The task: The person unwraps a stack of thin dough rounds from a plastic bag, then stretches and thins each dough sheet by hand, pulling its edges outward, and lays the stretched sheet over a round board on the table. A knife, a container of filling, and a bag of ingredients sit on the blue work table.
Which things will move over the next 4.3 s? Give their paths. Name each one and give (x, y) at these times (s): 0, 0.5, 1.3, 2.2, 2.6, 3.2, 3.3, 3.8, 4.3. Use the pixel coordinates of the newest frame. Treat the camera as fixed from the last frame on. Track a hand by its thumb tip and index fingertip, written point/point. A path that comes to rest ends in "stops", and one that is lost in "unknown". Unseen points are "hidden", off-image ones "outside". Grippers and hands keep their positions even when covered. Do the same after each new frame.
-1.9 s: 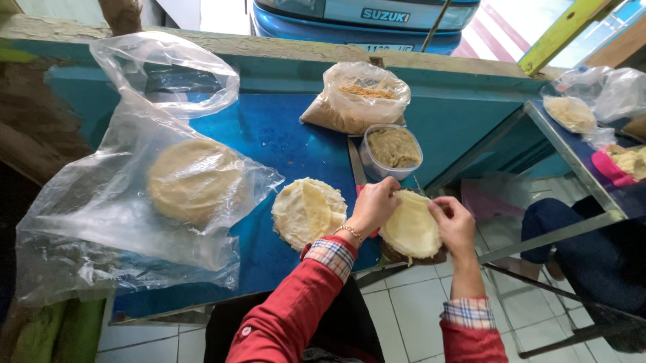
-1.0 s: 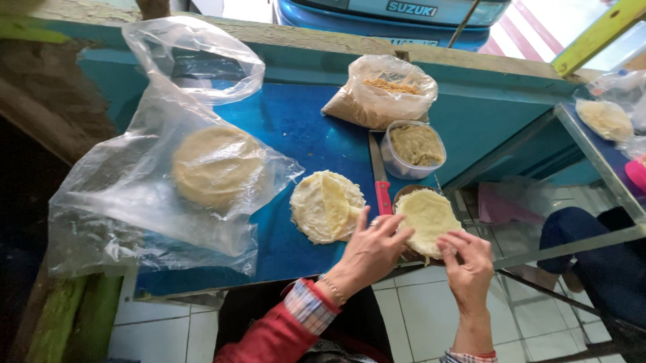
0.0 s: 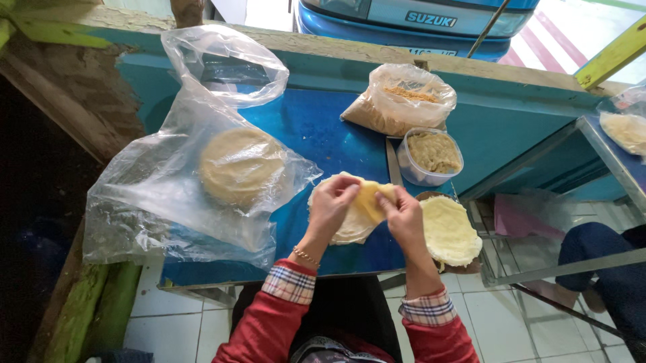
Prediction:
thin pale dough sheet: (368, 201) (376, 164) (353, 216) (366, 238) (373, 238) (396, 240) (410, 226) (446, 222) (446, 226)
thin pale dough sheet: hidden hidden hidden hidden hidden (356, 245) (351, 237) (326, 234) (331, 228)
left hand: (355, 187)/(357, 185) (330, 188)/(350, 184) (314, 202)/(360, 197) (378, 256)/(359, 224) (349, 236)/(352, 219) (343, 220)/(348, 219) (332, 217)/(339, 219) (326, 220)/(329, 223) (336, 226)/(336, 226)
right hand: (377, 194)/(377, 191) (376, 184)/(376, 184) (350, 259)/(352, 249) (382, 218)/(387, 213) (373, 224)/(380, 200) (404, 217)/(404, 211) (427, 208)/(426, 206) (463, 192)/(462, 194) (471, 217)/(474, 209)

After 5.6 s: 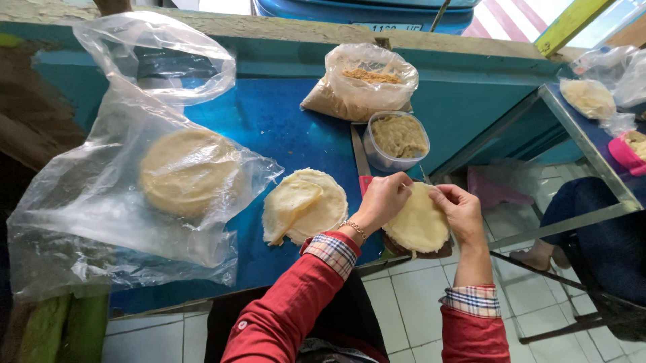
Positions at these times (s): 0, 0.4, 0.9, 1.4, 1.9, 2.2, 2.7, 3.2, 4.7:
thin pale dough sheet: (291, 208) (291, 208) (291, 208) (291, 208) (306, 196) (309, 194) (365, 216) (415, 247) (415, 214)
left hand: (410, 187)/(409, 183) (408, 193)/(410, 181) (412, 250)/(410, 245) (412, 250)/(412, 247) (287, 189)/(288, 182) (297, 188)/(294, 183) (339, 197)/(336, 192) (377, 229)/(384, 232) (381, 226)/(395, 226)
right hand: (431, 191)/(431, 188) (433, 192)/(436, 189) (450, 221)/(455, 210) (428, 253)/(434, 241) (358, 202)/(357, 194) (317, 191)/(319, 177) (377, 197)/(376, 194) (442, 218)/(438, 212) (442, 249)/(439, 239)

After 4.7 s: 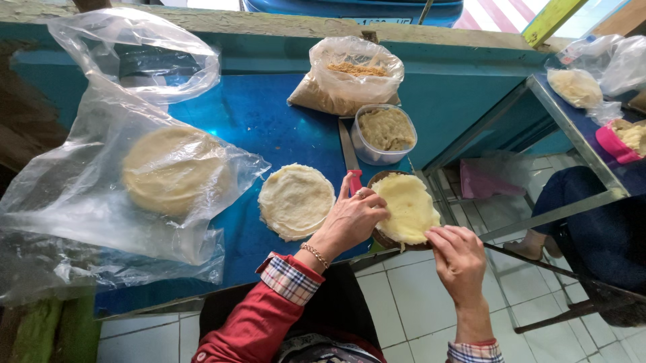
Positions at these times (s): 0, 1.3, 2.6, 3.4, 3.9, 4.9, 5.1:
thin pale dough sheet: (297, 202) (296, 199) (311, 180) (409, 207) (404, 206) (393, 206) (393, 206)
left hand: (372, 220)/(386, 220) (295, 225)/(292, 221) (294, 164)/(294, 167) (397, 174)/(397, 169) (388, 183)/(388, 166) (295, 237)/(294, 221) (295, 235)/(293, 223)
right hand: (433, 241)/(429, 231) (322, 226)/(321, 217) (323, 156)/(326, 153) (435, 180)/(437, 178) (421, 183)/(428, 186) (334, 234)/(335, 224) (314, 232)/(317, 224)

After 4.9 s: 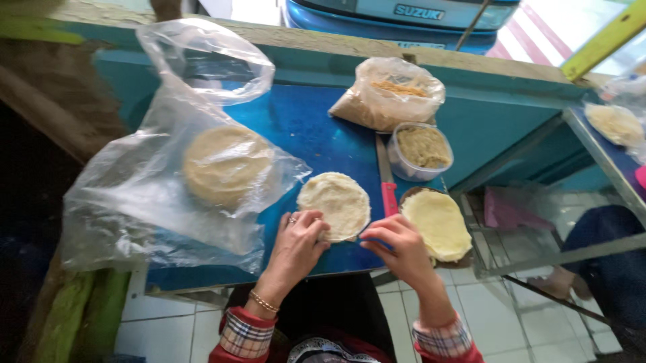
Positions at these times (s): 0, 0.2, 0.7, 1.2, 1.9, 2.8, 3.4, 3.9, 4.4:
red-handled knife: (388, 183) (388, 183) (388, 183) (388, 183) (388, 183) (388, 183) (353, 184) (293, 141) (283, 119)
round brown board: (437, 231) (437, 231) (437, 231) (437, 231) (437, 231) (421, 221) (426, 223) (426, 223) (418, 219)
stack of thin dough rounds: (333, 207) (333, 207) (333, 207) (333, 207) (333, 207) (325, 208) (311, 227) stops
left hand: (325, 244)/(325, 228) (325, 242)/(325, 230) (327, 239)/(325, 229) (331, 222)/(326, 213) (321, 226)/(318, 228) (312, 203)/(297, 197) (300, 220)/(283, 214) (291, 216)/(274, 211) (291, 215)/(275, 208)
right hand: (364, 245)/(366, 236) (344, 241)/(347, 234) (342, 237)/(344, 232) (339, 225)/(341, 219) (354, 225)/(357, 216) (421, 212)/(452, 197) (353, 219)/(346, 199) (297, 166)/(299, 142) (407, 250)/(444, 206)

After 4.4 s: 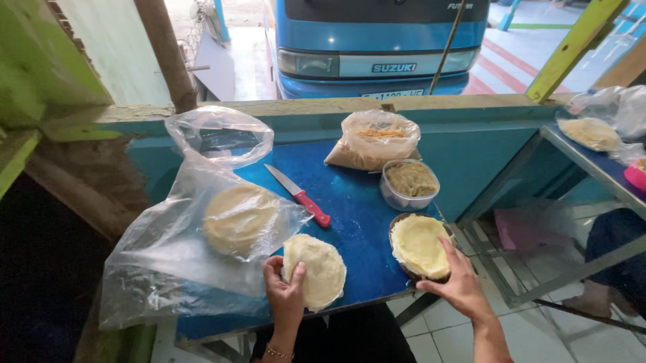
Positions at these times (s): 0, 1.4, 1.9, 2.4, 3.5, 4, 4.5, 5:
round brown board: (422, 252) (343, 232) stops
stack of thin dough rounds: (315, 271) (304, 200) (302, 202) (304, 205) (305, 206) (287, 205) (273, 205) (280, 207)
thin pale dough sheet: hidden hidden hidden (306, 203) (315, 192) (351, 184) (345, 228) (350, 231)
left hand: (301, 263)/(286, 259) (299, 211)/(299, 197) (306, 217)/(310, 216) (308, 214)/(309, 213) (310, 210)/(309, 202) (279, 209)/(274, 197) (267, 210)/(261, 194) (270, 209)/(266, 192)
right hand: (418, 284)/(444, 236) (313, 216)/(315, 209) (312, 220)/(313, 212) (315, 210)/(315, 208) (310, 180)/(316, 178) (356, 148)/(358, 151) (347, 194)/(345, 198) (358, 203)/(358, 203)

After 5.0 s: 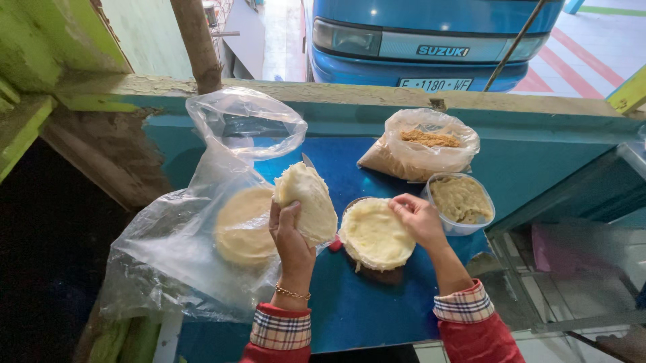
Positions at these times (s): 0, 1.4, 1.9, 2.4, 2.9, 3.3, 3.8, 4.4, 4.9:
stack of thin dough rounds: (307, 206) (336, 203) (341, 204) (340, 204) (341, 203) (349, 226) (329, 211) (295, 212) (297, 213)
thin pale dough sheet: hidden hidden hidden hidden hidden (363, 231) (365, 219) (400, 202) (378, 231)
left hand: (296, 204)/(293, 185) (318, 198)/(327, 196) (328, 200)/(333, 199) (347, 207)/(338, 204) (338, 202)/(337, 202) (344, 208)/(346, 198) (322, 199)/(326, 191) (282, 196)/(285, 189) (284, 196)/(286, 189)
right hand: (390, 204)/(389, 204) (337, 213)/(343, 206) (350, 203)/(349, 202) (353, 211)/(350, 207) (372, 190)/(358, 193) (354, 200)/(358, 201) (367, 190)/(371, 193) (400, 183)/(396, 182) (388, 204)/(391, 203)

